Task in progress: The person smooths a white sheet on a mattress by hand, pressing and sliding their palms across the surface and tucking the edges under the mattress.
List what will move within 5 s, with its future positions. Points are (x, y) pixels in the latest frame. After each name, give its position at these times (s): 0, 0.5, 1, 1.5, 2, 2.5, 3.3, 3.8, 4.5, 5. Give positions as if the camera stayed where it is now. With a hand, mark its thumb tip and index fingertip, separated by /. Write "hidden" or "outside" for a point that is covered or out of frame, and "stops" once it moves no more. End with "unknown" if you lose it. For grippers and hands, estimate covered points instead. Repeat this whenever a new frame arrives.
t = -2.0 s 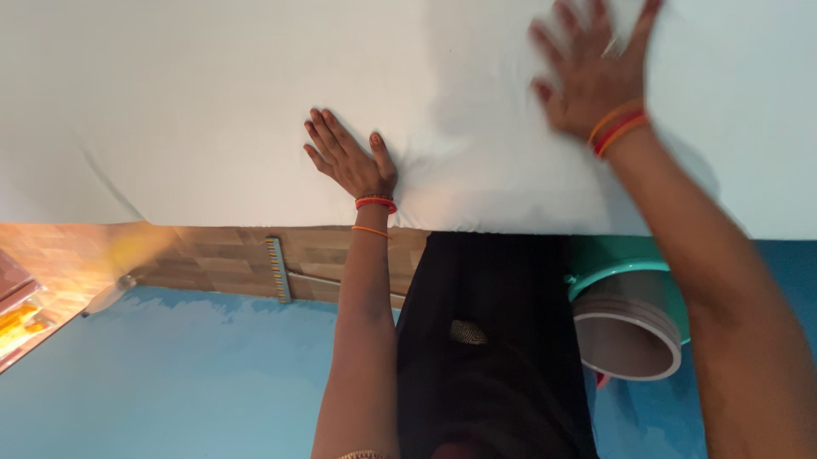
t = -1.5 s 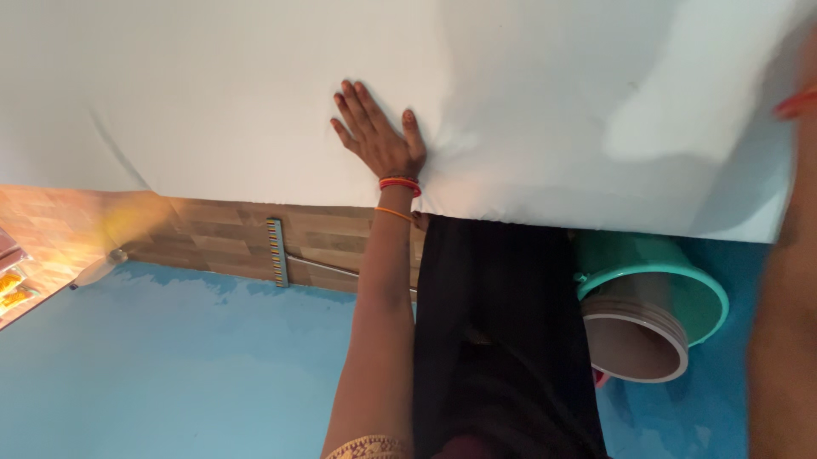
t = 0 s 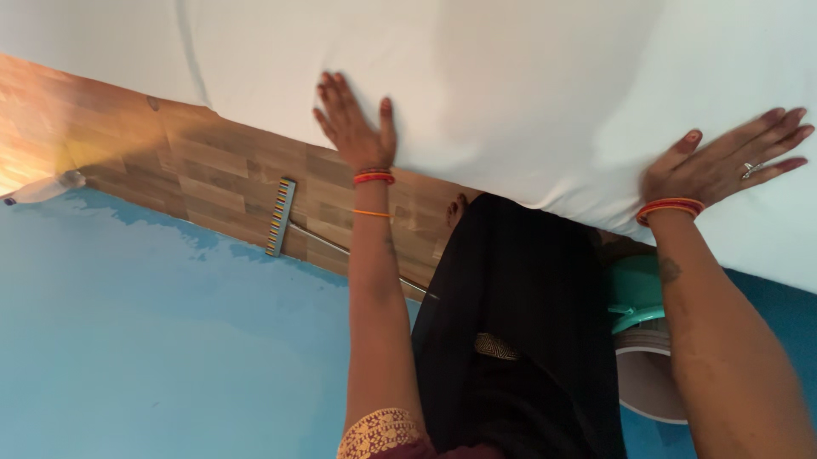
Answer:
white bed sheet: (485, 96) (481, 96) (449, 90) (418, 74) (406, 72) (388, 47) (335, 52) (326, 51) (301, 50) (265, 20)
left hand: (386, 98)/(336, 73) (344, 60)/(289, 52) (338, 62)/(284, 53) (336, 62)/(283, 52) (333, 62)/(279, 52) (333, 60)/(280, 50) (320, 73)/(268, 52) (250, 34)/(202, 3) (239, 33)/(195, 4) (231, 30)/(190, 2)
right hand: (703, 130)/(783, 114) (704, 130)/(784, 114) (696, 145)/(736, 128) (689, 100)/(682, 125) (517, 196)/(541, 151) (386, 77)/(397, 25) (379, 71)/(392, 18) (382, 71)/(393, 15) (333, 44)/outside (307, 21)/outside

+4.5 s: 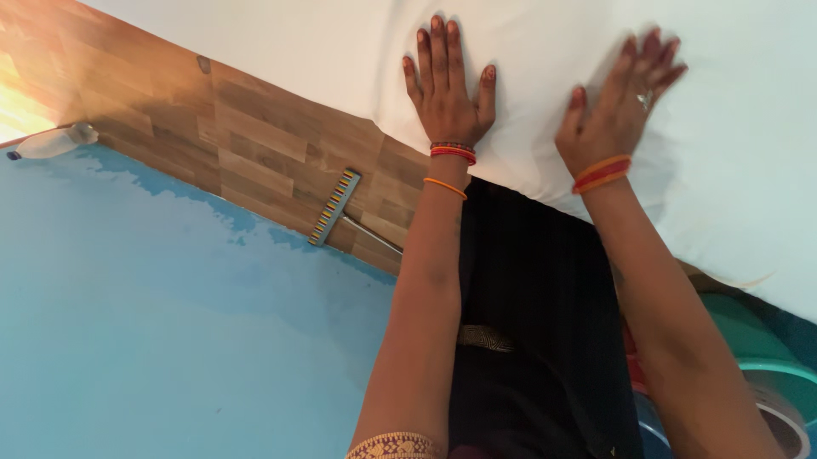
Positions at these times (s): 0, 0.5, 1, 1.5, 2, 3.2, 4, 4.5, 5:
white bed sheet: (555, 96) (540, 61) (504, 63) (504, 76) (514, 77) (521, 82) (504, 78) (468, 47) (453, 22)
left hand: (486, 64)/(448, 23) (483, 62)/(445, 21) (461, 74)/(423, 35) (389, 157)/(376, 131) (402, 154)/(398, 124) (479, 194)/(481, 164) (516, 207)/(520, 181) (358, 17)/outside (358, 10)/outside
right hand: (587, 93)/(639, 40) (576, 64)/(632, 7) (575, 63)/(629, 10) (568, 59)/(626, 7) (571, 62)/(627, 14) (578, 59)/(632, 11) (576, 62)/(625, 9) (575, 63)/(626, 13) (576, 58)/(629, 2)

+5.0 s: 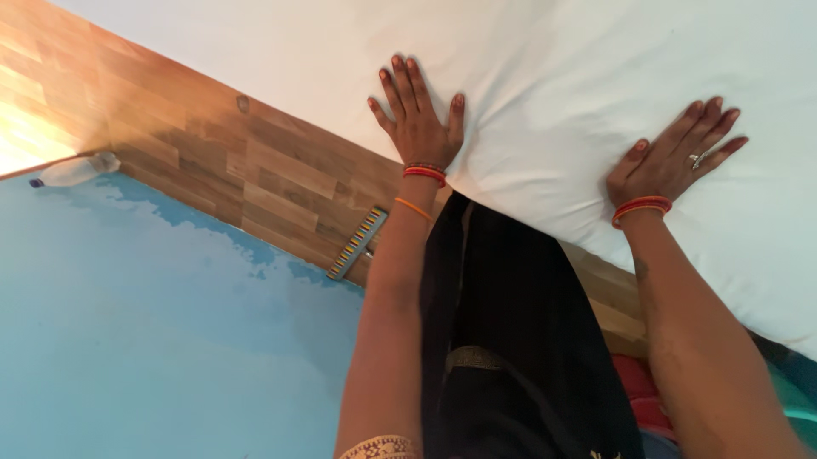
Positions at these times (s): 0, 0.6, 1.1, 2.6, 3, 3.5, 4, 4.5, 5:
white bed sheet: (549, 108) (525, 64) (497, 26) (451, 22) (428, 33) (411, 47) (413, 55) (435, 72) (433, 72)
left hand: (458, 91)/(405, 54) (407, 45)/(352, 11) (405, 43)/(349, 7) (400, 46)/(346, 12) (397, 46)/(342, 12) (312, 38)/outside (307, 121)/(274, 99) (363, 154)/(352, 134) (360, 165)/(359, 144)
right hand: (652, 142)/(706, 102) (647, 141)/(704, 99) (649, 143)/(706, 100) (474, 34)/outside (477, 36)/outside (491, 44)/outside stops

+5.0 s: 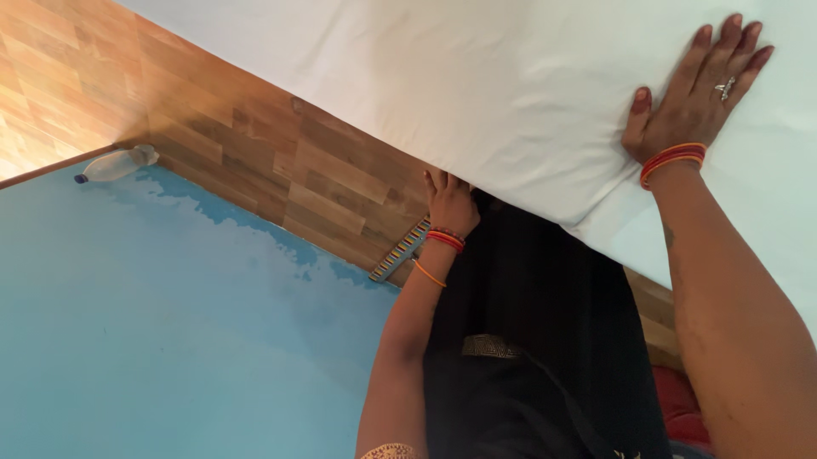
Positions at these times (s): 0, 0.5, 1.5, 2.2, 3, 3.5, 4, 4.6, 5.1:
white bed sheet: (562, 108) (555, 101) (483, 49) outside (404, 10) outside (378, 5) (361, 15) (365, 33)
left hand: (468, 198)/(467, 176) (504, 151)/(486, 111) outside outside outside outside outside (312, 2)/outside (263, 96)/(238, 73)
right hand: (659, 102)/(716, 31) (664, 102)/(722, 30) (652, 94)/(712, 30) (649, 93)/(713, 24) (387, 127)/(378, 83) outside (379, 74)/(386, 26) (386, 40)/outside (388, 36)/outside

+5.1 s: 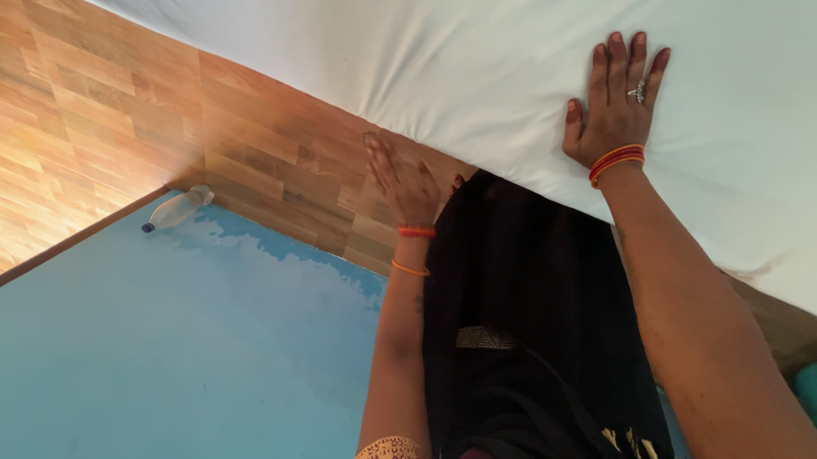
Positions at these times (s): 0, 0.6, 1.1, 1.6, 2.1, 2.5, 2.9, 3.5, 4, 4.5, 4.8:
white bed sheet: (549, 99) (553, 98) (547, 88) (535, 71) (481, 48) (452, 35) (438, 33) outside (415, 0) outside outside
left hand: (424, 163)/(402, 143) (492, 197)/(499, 177) (467, 183)/(471, 158) (464, 126)/(440, 79) outside outside stops
right hand: (578, 103)/(605, 49) (578, 104)/(606, 49) (577, 104)/(605, 51) (580, 103)/(607, 50) (580, 101)/(606, 44) (580, 103)/(606, 47) (580, 105)/(607, 51) (576, 115)/(601, 68) outside (397, 46)/outside outside

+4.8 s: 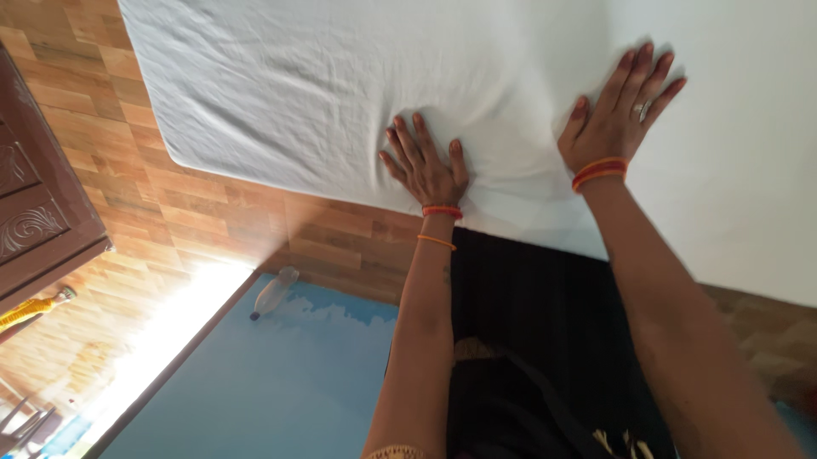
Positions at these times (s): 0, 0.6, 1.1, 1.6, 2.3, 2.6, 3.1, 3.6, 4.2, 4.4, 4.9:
white bed sheet: (492, 128) (474, 137) (461, 138) (455, 151) (442, 151) (437, 140) (447, 135) (444, 134) (443, 132) (440, 131) (394, 140)
left hand: (453, 139)/(413, 115) (553, 181)/(551, 142) (365, 120)/(316, 95) (362, 118)/(314, 96) (374, 146)/(332, 129) (448, 229)/(424, 202) (424, 227)/(423, 204) (382, 217)/(382, 196) (354, 209)/(354, 188) (382, 222)/(373, 208) (354, 157)/(314, 125)
right hand: (585, 100)/(635, 52) (588, 109)/(633, 60) (589, 108)/(633, 60) (492, 162)/(503, 119) (428, 141)/(440, 94) (430, 139)/(441, 91) (434, 139)/(446, 92) stops

